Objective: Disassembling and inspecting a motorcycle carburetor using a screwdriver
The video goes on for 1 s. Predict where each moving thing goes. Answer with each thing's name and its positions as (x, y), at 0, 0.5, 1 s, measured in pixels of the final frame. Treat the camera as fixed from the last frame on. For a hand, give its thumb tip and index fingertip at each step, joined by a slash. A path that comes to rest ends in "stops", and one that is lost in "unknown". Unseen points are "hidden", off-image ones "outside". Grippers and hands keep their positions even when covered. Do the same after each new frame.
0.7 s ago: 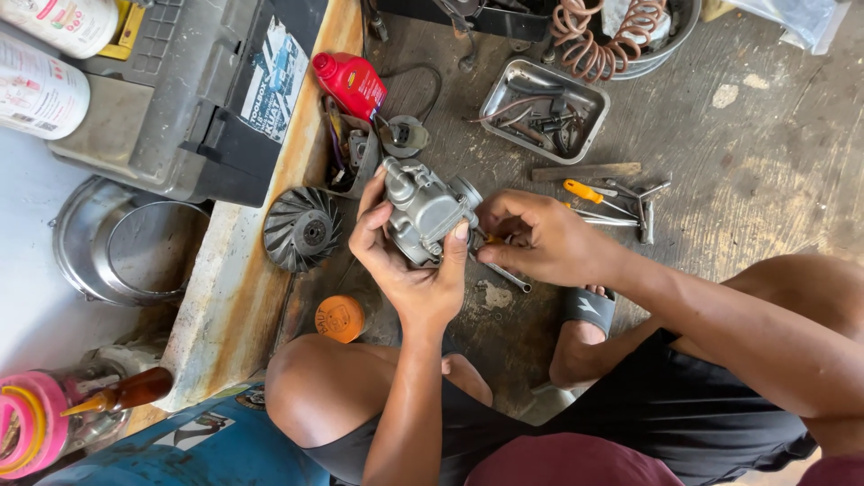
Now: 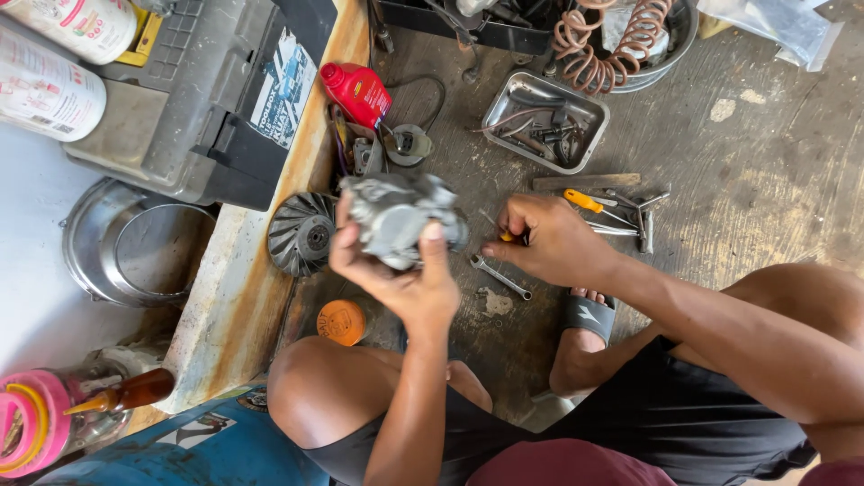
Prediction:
silver metal carburetor: (401, 220) (449, 231) (465, 231)
small yellow-handled screwdriver: (506, 234) (527, 217) (541, 205)
left hand: (438, 220)/(354, 222) (412, 209)/(437, 202) (430, 206)/(464, 204)
right hand: (488, 253)/(522, 236) (496, 225)/(510, 221) (514, 201)/(495, 188)

